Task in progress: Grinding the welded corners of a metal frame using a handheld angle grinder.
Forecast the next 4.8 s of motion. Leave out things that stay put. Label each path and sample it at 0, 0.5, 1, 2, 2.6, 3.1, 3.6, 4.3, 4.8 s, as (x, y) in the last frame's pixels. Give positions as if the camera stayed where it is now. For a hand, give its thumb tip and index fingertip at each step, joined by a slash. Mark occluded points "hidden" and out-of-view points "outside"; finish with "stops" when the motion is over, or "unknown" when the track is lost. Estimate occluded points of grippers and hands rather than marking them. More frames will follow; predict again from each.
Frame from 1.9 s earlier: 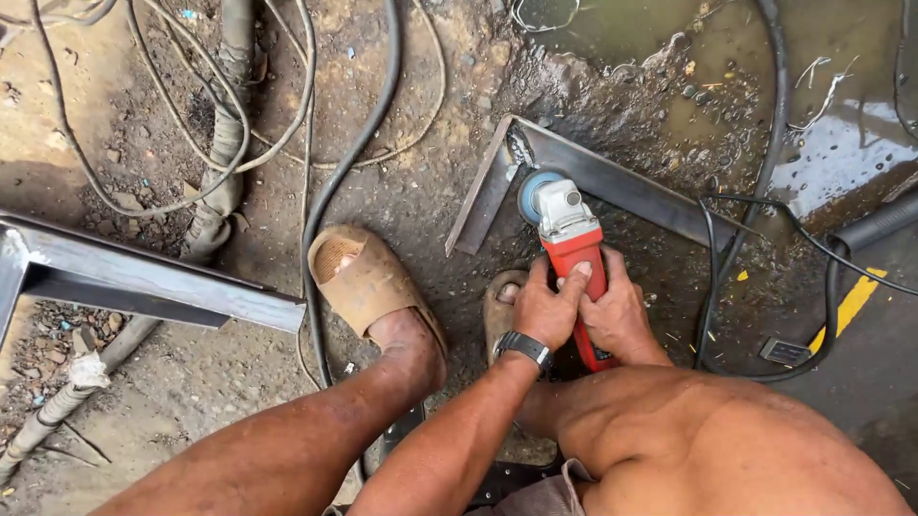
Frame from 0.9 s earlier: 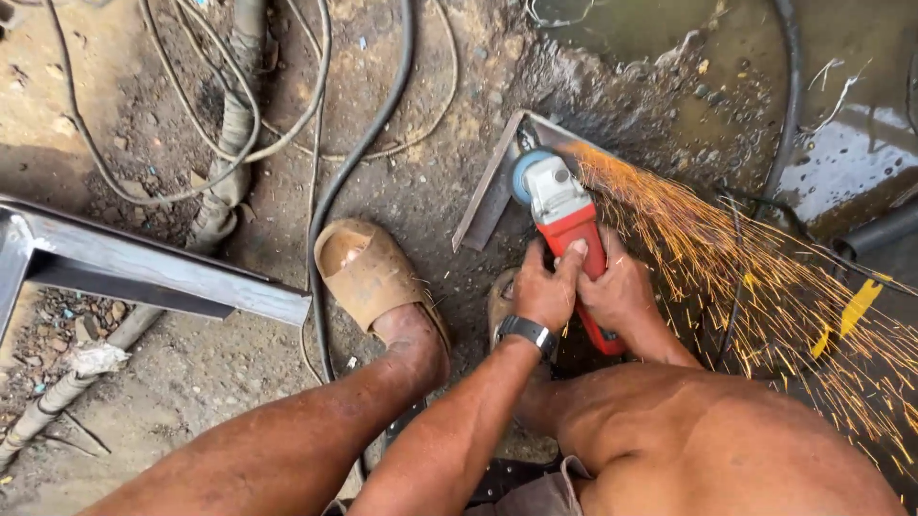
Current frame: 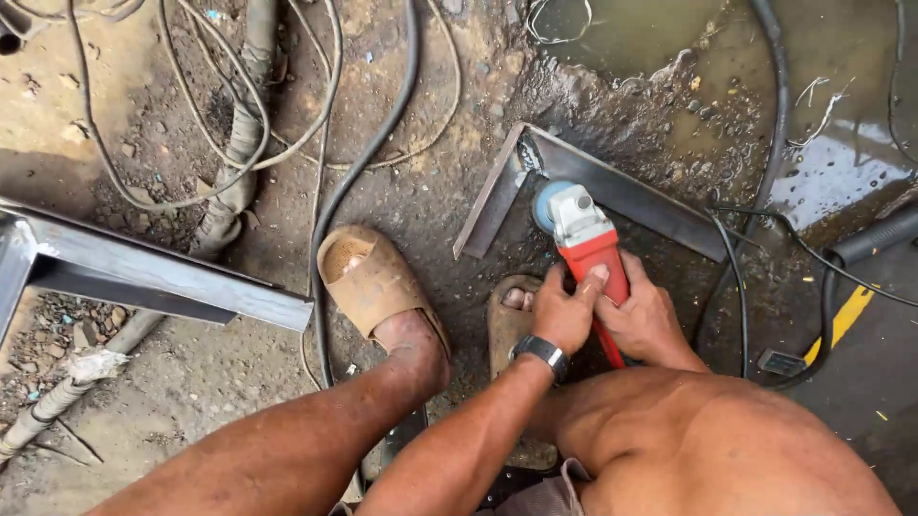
red angle grinder: (591, 259) (578, 246) (576, 242) (572, 234) (564, 234) (560, 225) (566, 223) stops
left hand: (605, 270)/(583, 267) (587, 249)/(565, 252) (588, 249)/(562, 250) (582, 239)/(563, 245) (573, 240)/(557, 242) (576, 231)/(554, 234) (577, 226)/(557, 230) (576, 237)/(557, 244) (582, 234)/(560, 237)
right hand: (596, 283)/(612, 257) (583, 270)/(597, 246) (585, 277)/(598, 242) (578, 262)/(593, 226) (565, 267)/(575, 229) (564, 258)/(575, 219) (571, 249)/(585, 211) (570, 260)/(584, 224) (573, 259)/(585, 223)

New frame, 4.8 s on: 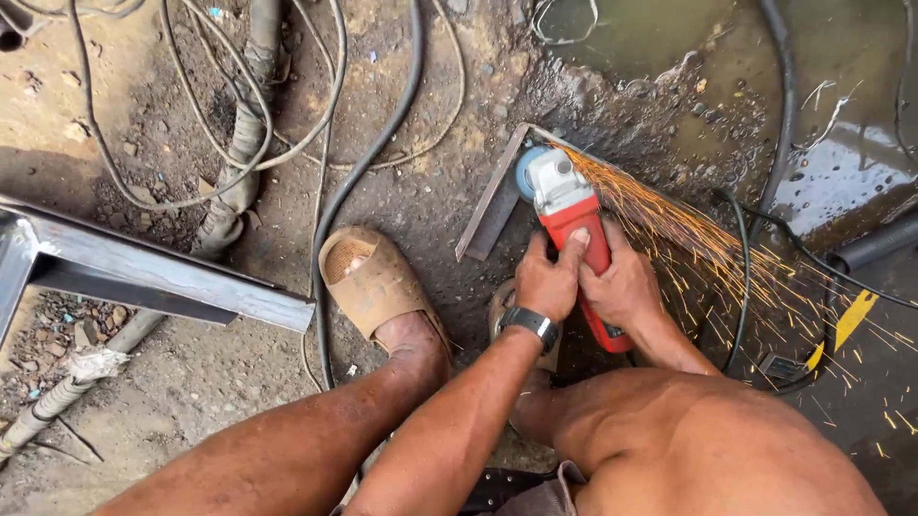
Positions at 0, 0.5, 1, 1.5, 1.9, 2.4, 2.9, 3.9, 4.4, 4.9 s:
red angle grinder: (571, 229) (571, 231) (586, 257) (578, 241) (571, 237) (574, 237) (582, 263) (569, 245) (571, 241) (574, 233)
left hand: (585, 234)/(563, 237) (586, 236)/(563, 239) (602, 268)/(578, 267) (590, 246)/(567, 251) (585, 241)/(561, 245) (584, 242)/(564, 244) (593, 271)/(571, 271) (582, 254)/(564, 251) (583, 250)/(562, 248) (586, 244)/(565, 242)
right hand: (576, 260)/(588, 222) (577, 256)/(592, 222) (590, 286)/(606, 255) (584, 273)/(594, 242) (580, 253)/(594, 228) (579, 268)/(592, 230) (584, 295)/(601, 257) (577, 275)/(588, 238) (578, 263)/(590, 241) (580, 256)/(594, 228)

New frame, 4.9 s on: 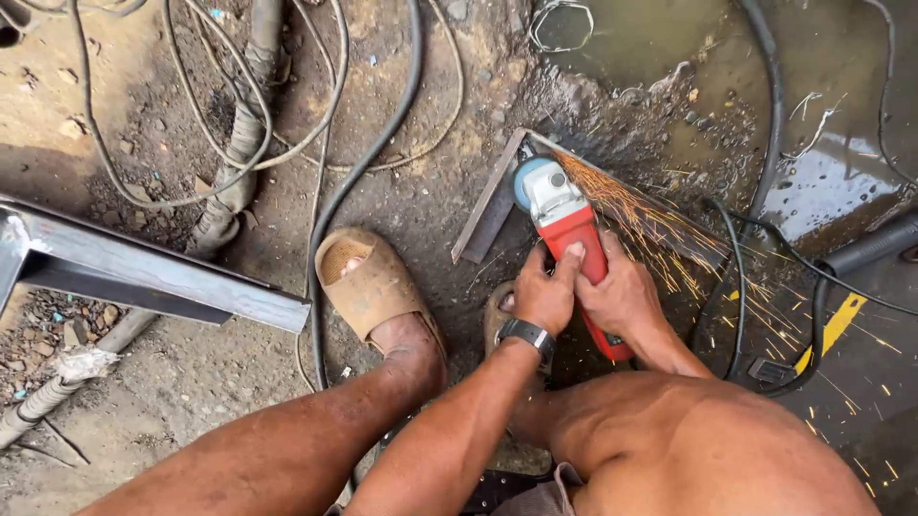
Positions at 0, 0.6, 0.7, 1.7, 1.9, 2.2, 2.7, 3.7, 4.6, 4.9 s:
red angle grinder: (568, 239) (566, 235) (565, 239) (585, 272) (580, 268) (571, 261) (569, 249) (572, 241) (572, 241) (574, 257)
left hand: (580, 250)/(560, 249) (580, 243)/(559, 241) (576, 249)/(556, 250) (597, 291)/(576, 284) (597, 285)/(570, 278) (588, 272)/(562, 269) (588, 257)/(560, 257) (585, 245)/(561, 249) (583, 247)/(562, 248) (590, 263)/(569, 263)
right hand: (574, 262)/(588, 234) (570, 264)/(584, 228) (570, 264)/(585, 232) (584, 301)/(603, 269) (584, 291)/(598, 262) (574, 286)/(587, 257) (570, 276)/(581, 250) (581, 267)/(588, 238) (577, 269)/(589, 230) (582, 286)/(601, 250)

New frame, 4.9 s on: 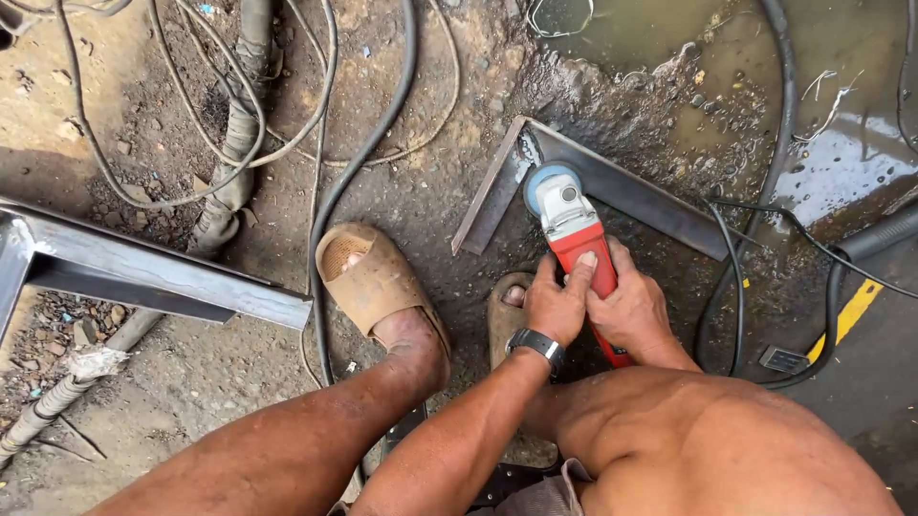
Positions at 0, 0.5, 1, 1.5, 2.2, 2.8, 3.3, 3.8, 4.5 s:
red angle grinder: (577, 251) (568, 231) (568, 226) (562, 221) (567, 232) outside outside hidden outside
L-shaped welded angle iron frame: (588, 169) (588, 169) (588, 169) (588, 169) (588, 169) (588, 169) (588, 169) (588, 169) (580, 187)
left hand: (592, 257)/(572, 257) (582, 233)/(562, 237) (584, 227)/(564, 235) (580, 223)/(559, 227) (587, 235)/(560, 234) (905, 382)/(843, 203) unknown
right hand: (585, 280)/(604, 242) (573, 254)/(589, 221) (576, 256)/(587, 218) (570, 251)/(584, 212) (575, 261)/(589, 221) (853, 220)/outside unknown

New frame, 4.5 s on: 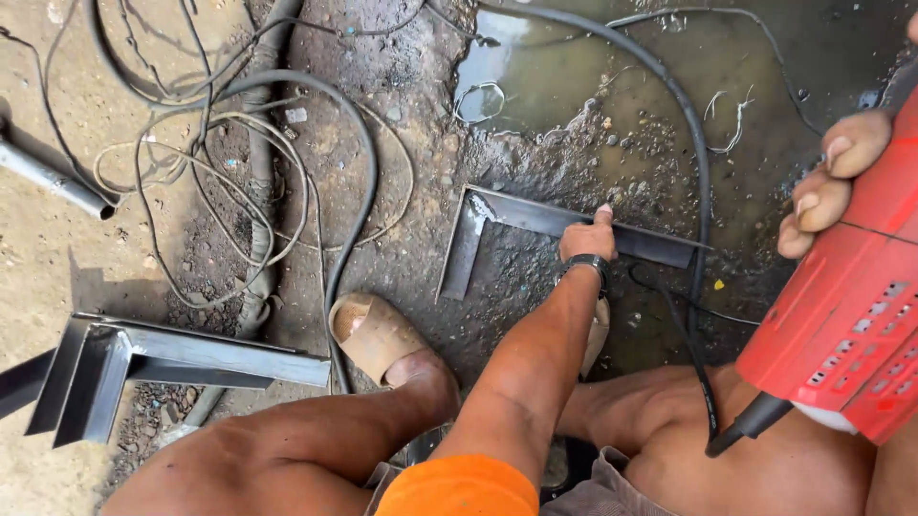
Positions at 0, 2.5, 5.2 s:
red angle grinder: (853, 287) (913, 364) outside
L-shaped welded angle iron frame: (538, 218) (363, 393) (452, 254)
left hand: (605, 203)/(605, 241) (412, 429)/(398, 408) (490, 344)/(432, 286)
right hand: outside/(838, 148) outside outside

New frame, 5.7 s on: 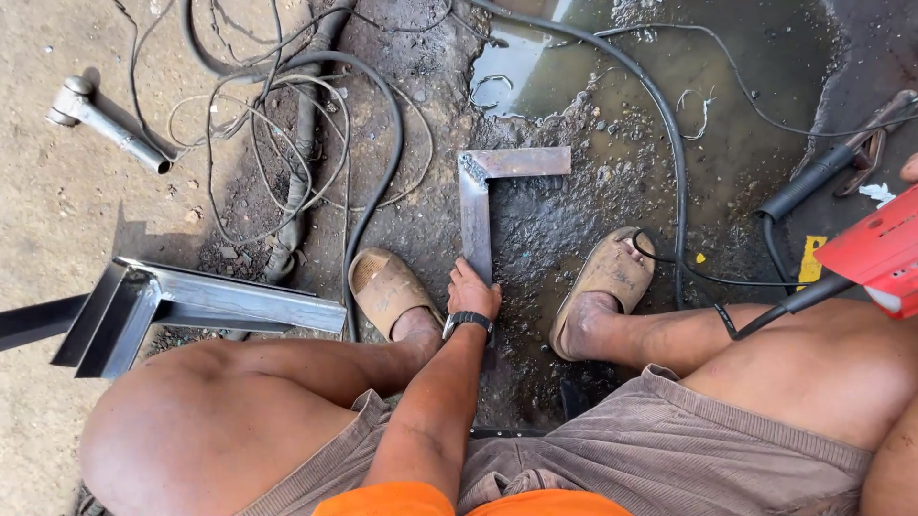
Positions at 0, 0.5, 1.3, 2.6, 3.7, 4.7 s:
red angle grinder: hidden hidden outside (535, 229) (522, 216) (535, 209)
left hand: (495, 285)/(457, 260) (501, 260)/(464, 249) (894, 484)/(875, 271) (542, 211)/(536, 223) (522, 202)/(515, 213) (549, 200)/(533, 203)

